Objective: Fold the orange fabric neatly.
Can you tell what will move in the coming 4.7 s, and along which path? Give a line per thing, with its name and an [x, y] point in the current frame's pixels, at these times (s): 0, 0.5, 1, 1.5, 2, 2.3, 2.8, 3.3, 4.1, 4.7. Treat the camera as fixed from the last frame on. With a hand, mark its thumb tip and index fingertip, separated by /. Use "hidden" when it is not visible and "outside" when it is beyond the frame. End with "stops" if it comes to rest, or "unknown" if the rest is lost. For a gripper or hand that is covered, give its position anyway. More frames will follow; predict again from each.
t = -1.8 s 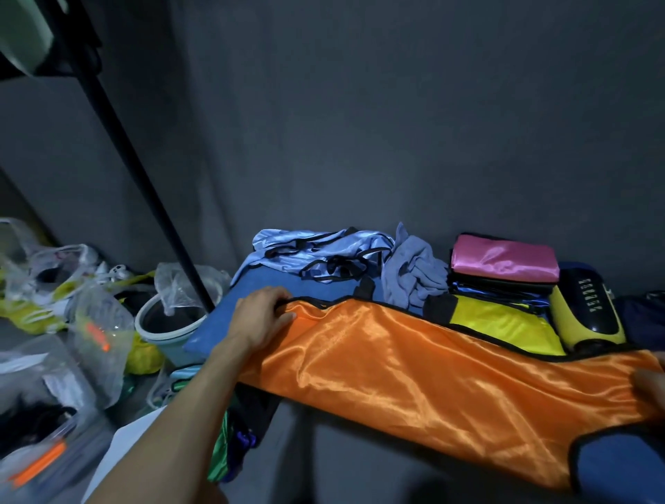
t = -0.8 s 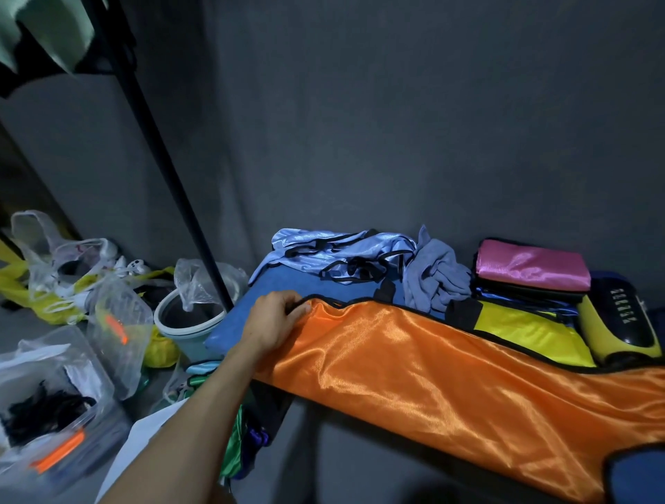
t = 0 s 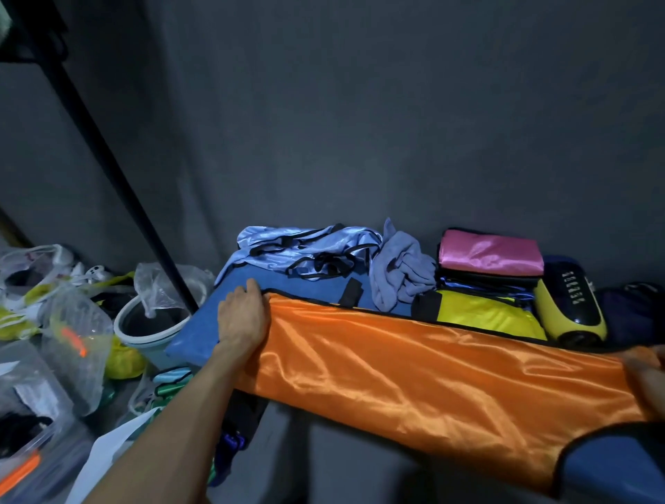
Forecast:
orange satin fabric with black trim: hidden [421, 382] [425, 378] [451, 390] [421, 401] [366, 369] [335, 369] [340, 362] stops

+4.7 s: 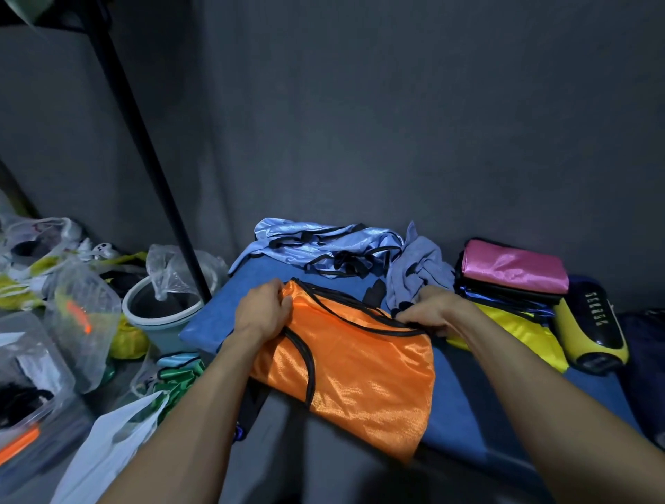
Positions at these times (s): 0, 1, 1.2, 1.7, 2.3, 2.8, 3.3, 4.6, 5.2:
orange satin fabric with black trim: [353, 364] [351, 357] [351, 358] [352, 353] [342, 350] [362, 363] [384, 378] [372, 378] [378, 379]
left hand: [288, 291]/[281, 294] [285, 287]/[277, 296] [285, 289]/[277, 298] [288, 283]/[279, 292] [284, 283]/[274, 274] [280, 320]/[269, 314] [375, 336]/[374, 319] [442, 327]/[429, 324] [440, 308]/[434, 317]
right hand: [399, 323]/[413, 318] [441, 315]/[443, 308] [450, 314]/[457, 316] [456, 301]/[451, 298] [408, 335]/[434, 365] [445, 336]/[459, 362] [447, 349]/[444, 370] [439, 337]/[449, 362] [446, 342]/[465, 373]

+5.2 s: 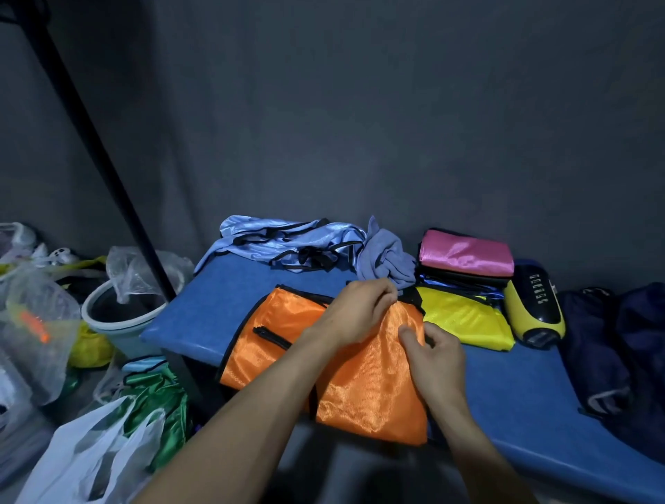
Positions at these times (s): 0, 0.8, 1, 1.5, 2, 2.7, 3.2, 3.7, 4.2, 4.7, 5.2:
orange satin fabric with black trim: [338, 366] [338, 363] [339, 361] [297, 345] [280, 345] [281, 337] [283, 340] [279, 343] [283, 339] [295, 338] [435, 387]
left hand: [394, 294]/[389, 303] [356, 318]/[349, 294] [357, 327]/[345, 291] [308, 353]/[309, 346] [280, 303]/[262, 319] [259, 308]/[252, 296] [260, 315]/[255, 304] [258, 318]/[251, 298] [224, 425]/[256, 354] [242, 351]/[260, 347] [378, 304]/[382, 306]
right hand: [400, 326]/[418, 353] [404, 313]/[399, 342] [395, 309]/[389, 328] [305, 283]/[310, 280] [313, 318]/[301, 307] [278, 419]/[296, 389] [296, 418]/[298, 411] [297, 409]/[300, 402] [307, 427]/[292, 373] [338, 354]/[333, 353] [491, 294]/[475, 306]

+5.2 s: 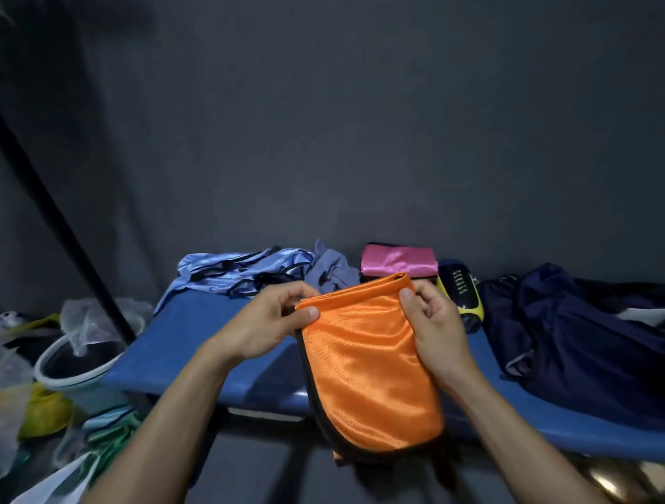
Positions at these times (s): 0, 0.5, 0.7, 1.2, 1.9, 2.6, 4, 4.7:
orange satin fabric with black trim: [369, 369] [368, 335] [367, 334] [366, 334] [366, 344] [375, 352] [375, 351] [379, 375]
left hand: [317, 309]/[322, 310] [333, 284]/[335, 285] [336, 283]/[328, 272] [326, 410]/[366, 363] [345, 405]/[359, 396] [354, 376]/[351, 382] [351, 401]/[357, 368] [357, 389]/[335, 402]
right hand: [401, 287]/[391, 298] [381, 313]/[391, 307] [389, 318]/[402, 299] [436, 391]/[396, 355] [415, 407]/[397, 395] [403, 385]/[417, 399] [397, 411]/[386, 378] [399, 402]/[394, 395]

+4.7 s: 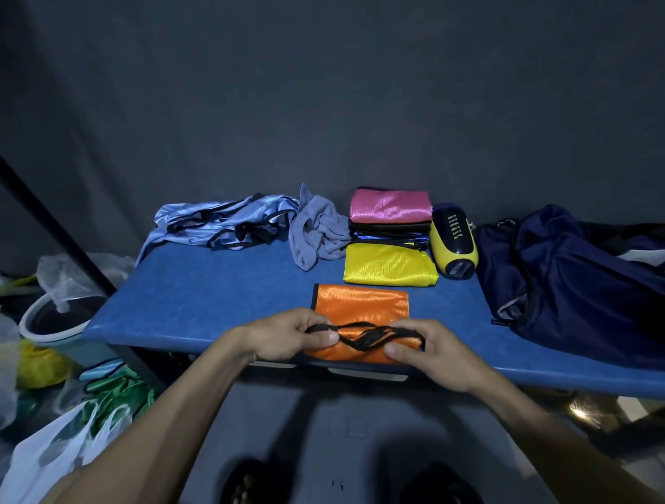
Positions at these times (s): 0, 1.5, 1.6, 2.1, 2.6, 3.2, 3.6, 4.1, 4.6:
orange satin fabric with black trim: [364, 322] [368, 308] [368, 309] [364, 305] [365, 306] [366, 305] [374, 286] [389, 250] [397, 255]
left hand: [340, 337]/[318, 350] [337, 276]/[321, 302] [336, 275]/[320, 302] [336, 271]/[324, 281] [329, 275]/[323, 292] [336, 283]/[329, 306] [347, 255]/[343, 276] [357, 222]/[357, 228] [389, 259]/[391, 247]
right hand: [384, 348]/[378, 341] [396, 282]/[404, 295] [397, 286]/[402, 299] [400, 286]/[408, 308] [395, 281]/[412, 305] [396, 265]/[407, 278] [413, 253]/[419, 253] [425, 229]/[426, 229] [420, 237]/[423, 227]

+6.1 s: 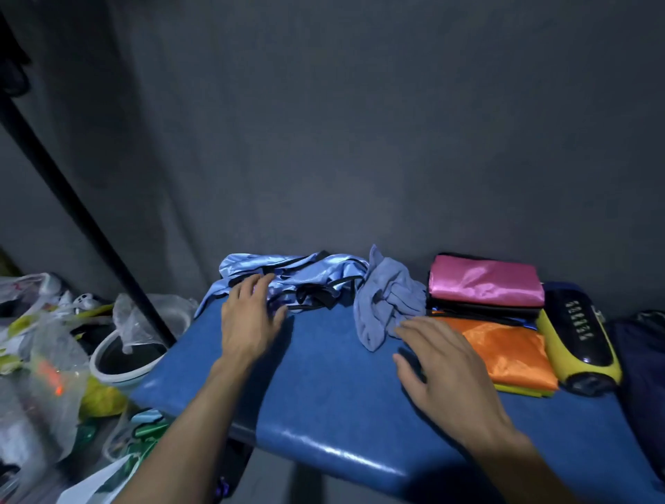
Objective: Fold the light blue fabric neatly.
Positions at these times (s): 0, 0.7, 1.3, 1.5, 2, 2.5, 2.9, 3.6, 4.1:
light blue satin fabric with black trim: [291, 280] [277, 325] [341, 386] [341, 396] [320, 401] [234, 474] [363, 331] [462, 322] outside
left hand: [283, 309]/[272, 281] [295, 292]/[304, 299] [278, 408]/[302, 382] [280, 442]/[276, 378] [184, 298]/[201, 296] outside unknown
right hand: [400, 358]/[398, 333] [340, 412]/[351, 362] [395, 371]/[385, 364] [411, 390]/[397, 386] [402, 498]/[405, 467] [429, 393]/[403, 387] outside unknown

